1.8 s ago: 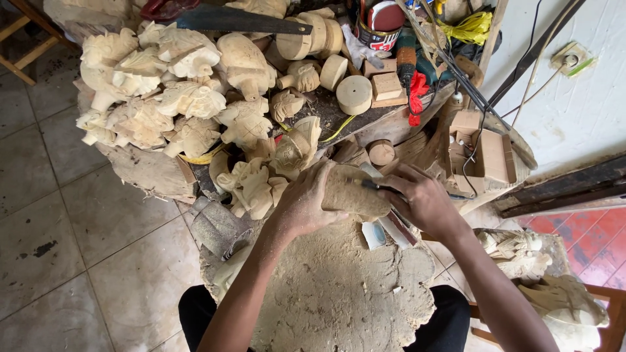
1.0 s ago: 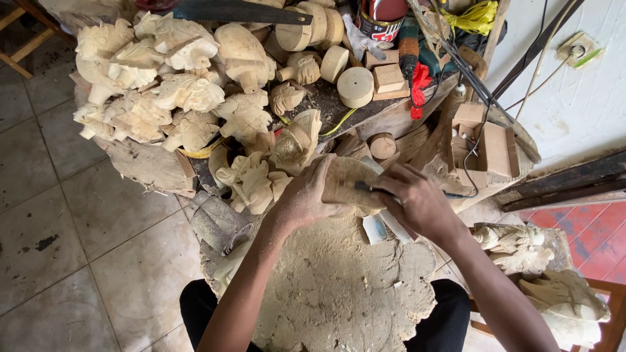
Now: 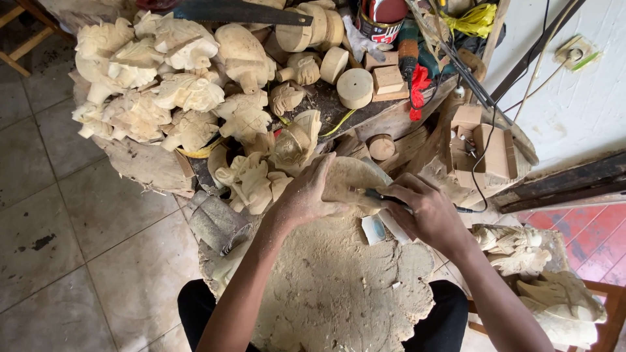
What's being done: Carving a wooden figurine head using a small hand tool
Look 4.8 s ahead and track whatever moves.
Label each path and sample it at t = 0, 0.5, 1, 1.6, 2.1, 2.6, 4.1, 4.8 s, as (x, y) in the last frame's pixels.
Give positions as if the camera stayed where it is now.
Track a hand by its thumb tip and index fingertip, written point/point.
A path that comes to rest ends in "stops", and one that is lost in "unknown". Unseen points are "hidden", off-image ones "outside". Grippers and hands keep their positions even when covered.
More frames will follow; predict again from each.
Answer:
black corded rotary carving tool: (385, 198) (380, 195) (372, 185) (365, 179) (364, 177) (366, 175) (369, 178) (370, 189)
left hand: (348, 211)/(337, 155) (353, 210)/(336, 157) (355, 209)/(332, 146) (356, 207)/(323, 141) (358, 208)/(322, 140) (359, 207)/(325, 152) (356, 214)/(333, 165) (355, 211)/(335, 160)
right hand: (386, 208)/(380, 199) (378, 200)/(377, 193) (373, 188)/(368, 180) (366, 186)/(365, 178) (367, 186)/(368, 180) (366, 185)/(367, 181) (368, 186)/(368, 183) (371, 197)/(369, 189)

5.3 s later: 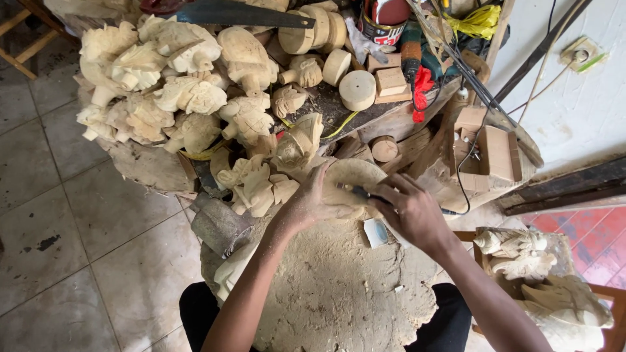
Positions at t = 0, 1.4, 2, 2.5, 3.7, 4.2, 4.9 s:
pale wooden figurine head: (350, 183) (355, 184) (359, 185) (360, 184) (364, 182) stops
black corded rotary carving tool: (373, 197) (391, 206) (387, 216) (388, 212) (386, 218) (383, 218) (378, 218)
left hand: (357, 214)/(335, 161) (348, 210)/(332, 154) (358, 211)/(340, 156) (361, 210)/(336, 156) (369, 208)/(336, 158) (366, 207)/(336, 158) (364, 210)/(336, 160)
right hand: (372, 204)/(369, 196) (390, 217)/(385, 209) (385, 219)/(383, 214) (383, 219)/(388, 217) (378, 225)/(379, 217) (372, 225)/(376, 218) (369, 226)/(369, 214)

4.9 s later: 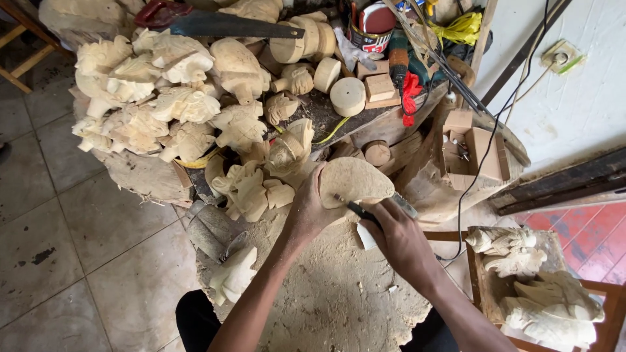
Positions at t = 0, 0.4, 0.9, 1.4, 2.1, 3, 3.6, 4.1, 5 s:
pale wooden figurine head: (354, 182) (354, 181) (354, 182) (348, 181) (343, 184) (342, 186) (341, 187) (341, 186) (347, 184)
black corded rotary carving tool: (367, 216) (361, 216) (360, 211) (355, 201) (356, 189) (369, 173) (361, 175) (359, 179) (377, 170)
right hand: (358, 224)/(358, 212) (353, 224)/(355, 214) (356, 216)/(357, 210) (353, 208)/(352, 203) (355, 196)/(355, 189) (370, 180)/(367, 171) (360, 186)/(359, 176) (358, 191)/(356, 181) (372, 183)/(373, 175)

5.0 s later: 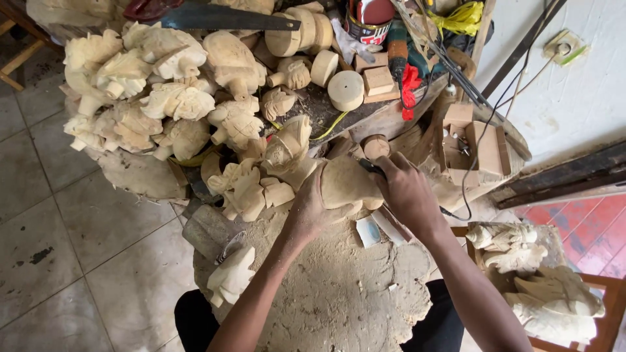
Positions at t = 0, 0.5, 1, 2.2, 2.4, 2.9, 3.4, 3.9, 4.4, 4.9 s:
black corded rotary carving tool: (377, 170) (380, 174) (394, 183) (386, 189) (377, 188) (364, 187) (366, 184) (366, 178) (366, 178) (377, 179)
left hand: (354, 210)/(332, 163) (355, 210)/(327, 159) (333, 213)/(321, 154) (343, 212)/(330, 155) (343, 208)/(330, 157) (353, 211)/(328, 159) (356, 212)/(326, 160) stops
right hand: (372, 183)/(372, 175) (378, 184)/(377, 176) (391, 189)/(390, 180) (383, 193)/(379, 184) (373, 188)/(371, 180) (368, 193)/(368, 187) (361, 192)/(367, 184) (363, 189)/(364, 180) (364, 190)/(364, 180) (375, 188)/(376, 178)

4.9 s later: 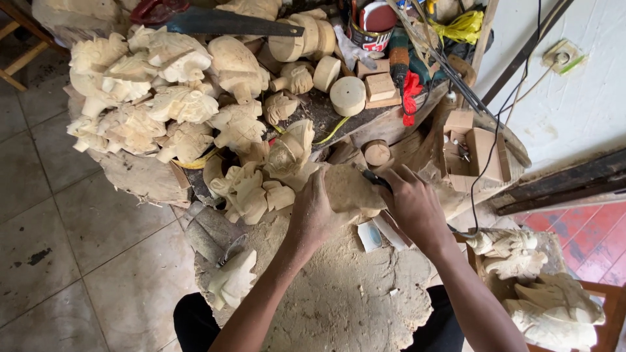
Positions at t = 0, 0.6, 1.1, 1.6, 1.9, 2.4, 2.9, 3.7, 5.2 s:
pale wooden figurine head: (349, 192) (345, 192) (343, 191) (343, 193) (343, 194) (344, 193) (343, 189) (346, 182) (344, 177)
black corded rotary carving tool: (379, 182) (396, 183) (396, 181) (386, 178) (385, 178) (393, 187) (400, 203) (377, 206) (399, 191)
left hand: (360, 214)/(329, 165) (343, 215)/(324, 161) (337, 216)/(329, 161) (335, 215)/(336, 158) (341, 217)/(334, 160) (340, 211)/(335, 158) (340, 205)/(324, 155) (351, 201)/(321, 153) (350, 197)/(319, 150)
right hand: (377, 191)/(379, 181) (392, 187)/(385, 177) (388, 185)/(382, 177) (381, 183)/(374, 175) (381, 185)/(376, 178) (391, 193)/(383, 186) (397, 211)/(391, 200) (380, 214)/(369, 197) (401, 203)/(393, 191)

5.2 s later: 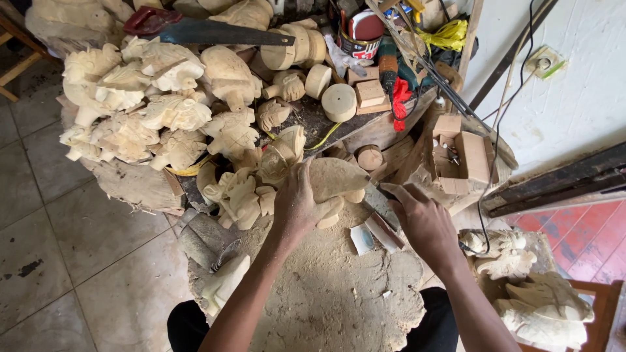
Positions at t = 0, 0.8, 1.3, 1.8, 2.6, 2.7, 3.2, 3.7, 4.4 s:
black corded rotary carving tool: (389, 195) (377, 203) (379, 200) (388, 194) (382, 204) (385, 196) (376, 202) (377, 199) (375, 191)
left hand: (342, 201)/(311, 155) (346, 207)/(314, 160) (345, 205)/(315, 160) (347, 209)/(317, 162) (345, 208)/(317, 161) (346, 208)/(317, 161) (345, 206)/(315, 160) (345, 207)/(316, 160) (346, 212)/(322, 164)
right hand: (391, 206)/(383, 194) (380, 213)/(374, 200) (380, 205)/(374, 195) (387, 200)/(379, 189) (386, 206)/(377, 194) (384, 206)/(375, 194) (374, 211)/(365, 199) (375, 208)/(366, 197) (373, 200)/(367, 189)

